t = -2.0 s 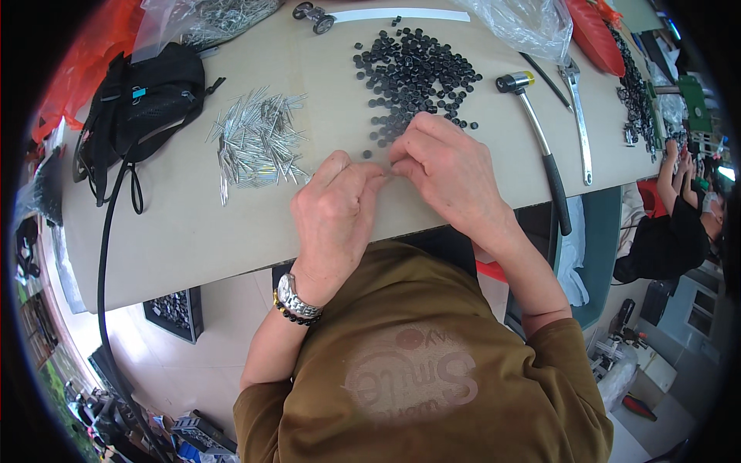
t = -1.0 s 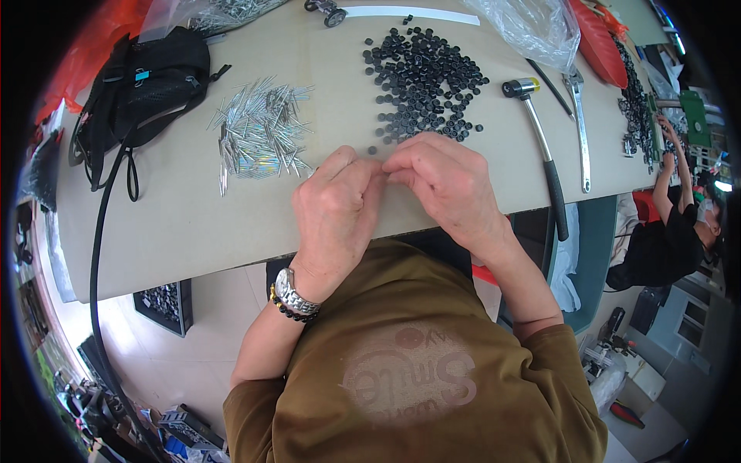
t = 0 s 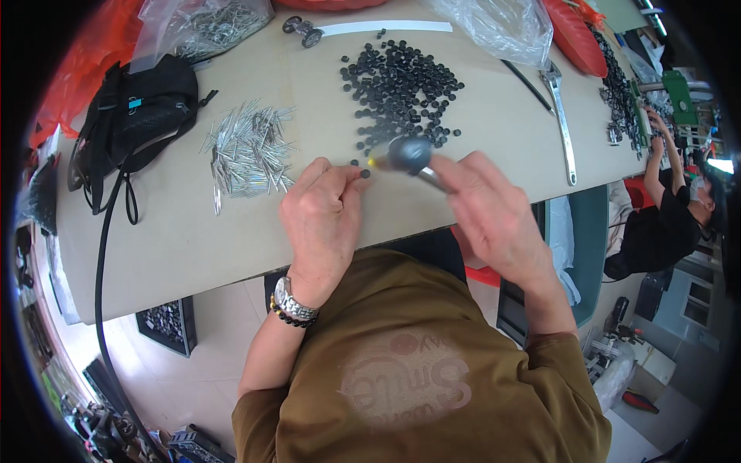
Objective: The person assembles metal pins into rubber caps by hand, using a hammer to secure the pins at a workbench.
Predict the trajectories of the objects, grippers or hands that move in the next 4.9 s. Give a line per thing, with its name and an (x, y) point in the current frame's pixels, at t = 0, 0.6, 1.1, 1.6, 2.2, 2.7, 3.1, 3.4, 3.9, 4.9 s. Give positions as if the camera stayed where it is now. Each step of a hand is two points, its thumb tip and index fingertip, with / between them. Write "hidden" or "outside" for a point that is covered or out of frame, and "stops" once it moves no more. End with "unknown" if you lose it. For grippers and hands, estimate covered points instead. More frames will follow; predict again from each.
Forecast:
hammer with yellow tip and black grip: (475, 203) (459, 204) (519, 162) (516, 155) (521, 159) stops
black rubber cap: (365, 174) (356, 151) (349, 130) hidden hidden hidden hidden hidden hidden hidden
left hand: (356, 181)/(353, 176) (356, 179)/(355, 175) (346, 136)/(338, 131) outside (301, 187)/(299, 156) (272, 189)/(273, 161) (287, 188)/(284, 160) (295, 190)/(293, 161) (312, 186)/(314, 183) (339, 167)/(339, 159)
right hand: (459, 194)/(436, 153) (441, 201)/(411, 159) (507, 149)/(508, 116) (499, 136)/(503, 112) (419, 167)/(429, 162) (387, 170)/(377, 162) (359, 176)/(358, 169) (330, 194)/(336, 182) (370, 179)/(372, 171) (464, 144)/(455, 129)

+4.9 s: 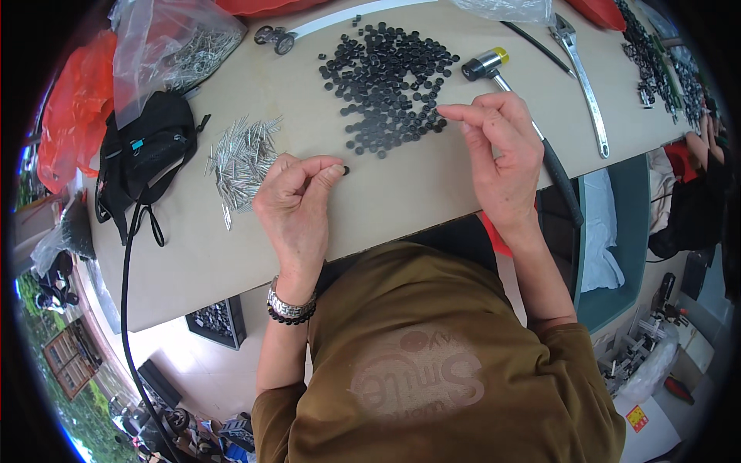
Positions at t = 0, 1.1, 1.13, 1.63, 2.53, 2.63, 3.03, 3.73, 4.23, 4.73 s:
hammer with yellow tip and black grip: (537, 133) (537, 133) (537, 133) (537, 133) (537, 133) (537, 133) (537, 133) (533, 132) (498, 176) (450, 201)
black rubber cap: hidden hidden hidden hidden (347, 186) (350, 184) (342, 184) (331, 183) (346, 177) (352, 177)
left hand: (337, 169)/(334, 161) (339, 183)/(338, 176) (340, 184)/(339, 177) (349, 191)/(346, 185) (344, 189)/(345, 186) (344, 190)/(344, 185) (333, 198)/(333, 191) (330, 187)/(326, 179) (339, 183)/(336, 175) (342, 185)/(336, 181)
right hand: (465, 125)/(448, 111) (393, 159)/(390, 155) (393, 158)/(391, 156) (396, 166)/(396, 163) (357, 185)/(355, 175) (357, 187)/(354, 176) (347, 195)/(350, 189) (511, 112)/(523, 89) (483, 153)/(468, 124) (419, 192)/(389, 162)

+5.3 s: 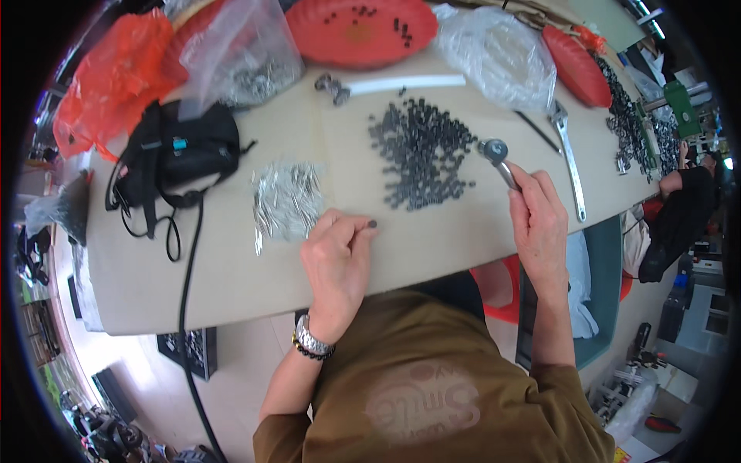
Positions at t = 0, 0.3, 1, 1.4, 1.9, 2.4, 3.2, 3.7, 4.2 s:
black rubber cap: (372, 223) (350, 124) hidden hidden hidden hidden hidden hidden hidden
thin metal pin: hidden hidden hidden hidden (323, 212) (358, 222) hidden hidden (385, 227)
left hand: (363, 222)/(360, 218) (355, 135)/(351, 134) (326, 222)/(321, 211) (319, 220)/(318, 216) (306, 204)/(317, 204) (349, 218)/(352, 214) (376, 227)/(379, 220) stops
right hand: (512, 195)/(504, 168) (522, 183)/(522, 160) (521, 177)/(521, 155) (420, 227)/(410, 189) (390, 267)/(385, 192) (429, 240)/(430, 176) (491, 204)/(494, 173) (488, 206)/(488, 180) (455, 215)/(455, 194)

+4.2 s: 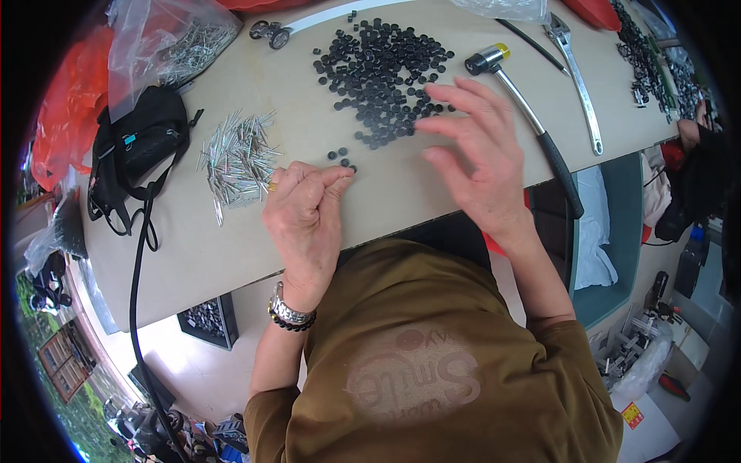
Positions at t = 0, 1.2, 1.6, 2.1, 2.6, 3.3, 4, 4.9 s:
hammer with yellow tip and black grip: (537, 127) (537, 127) (537, 127) (537, 127) (544, 130) (445, 207) (454, 195) (554, 125)
black rubber cap: hidden hidden (347, 189) (347, 185) (347, 182) (349, 182) (350, 182) (306, 141)
left hand: (343, 178)/(343, 172) (344, 192)/(346, 184) (345, 194)/(344, 188) (341, 193)/(342, 187) (345, 190)/(343, 185) (342, 191)/(343, 188) (341, 192)/(343, 186) (319, 151)/(326, 150)
right hand: (434, 150)/(427, 124) (364, 190)/(366, 177) (352, 196)/(353, 183) (354, 193)/(352, 183) (519, 108)/(519, 73) (427, 205)/(378, 167) (439, 192)/(386, 147) (537, 97)/(532, 65)

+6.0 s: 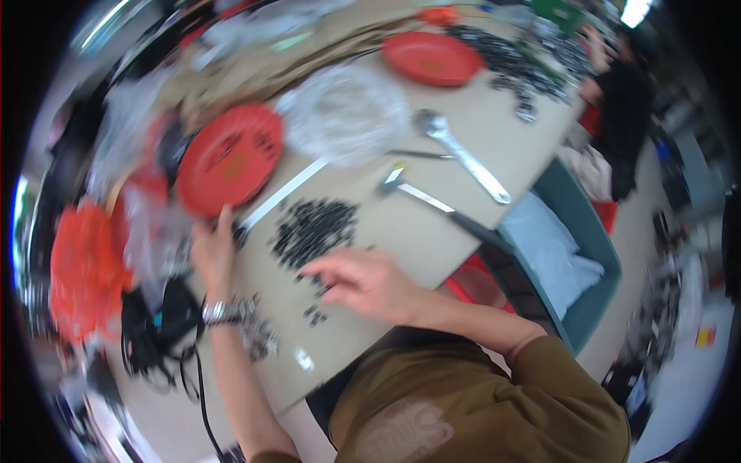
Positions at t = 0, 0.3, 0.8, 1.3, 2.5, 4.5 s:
small wheeled toy chassis: (235, 235) (232, 241) (313, 309) (332, 299) (322, 311) (228, 275)
left hand: (227, 210)/(213, 224) (227, 224)/(224, 228) (276, 303)/(287, 289) (324, 306)/(318, 285) (329, 312)/(316, 291) (320, 347)/(312, 341)
right hand: (328, 297)/(310, 268) (316, 298)/(301, 270) (319, 312)/(303, 284) (353, 296)/(330, 272) (341, 306)/(344, 293) unknown

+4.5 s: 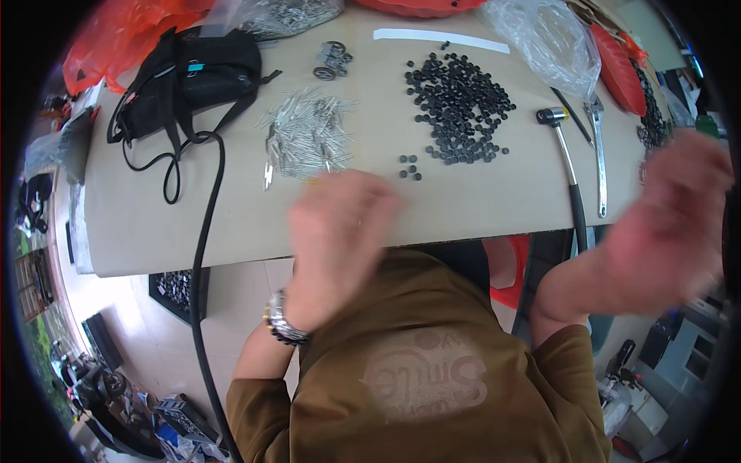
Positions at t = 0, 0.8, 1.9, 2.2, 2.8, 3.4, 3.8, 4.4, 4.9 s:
black rubber cap: (417, 176) (415, 189) (419, 191) (421, 192) (412, 192) (411, 192) hidden hidden hidden
thin metal pin: hidden (339, 185) (414, 201) (411, 203) hidden hidden (412, 194) (385, 196) (385, 193)
left hand: (392, 207)/(389, 195) (329, 181)/(324, 181) (392, 185)/(403, 185) (404, 202)/(402, 200) (405, 189)/(402, 182) (402, 189)/(399, 184) (400, 194)/(402, 192) (373, 196)/(375, 194) (375, 196)/(376, 190)

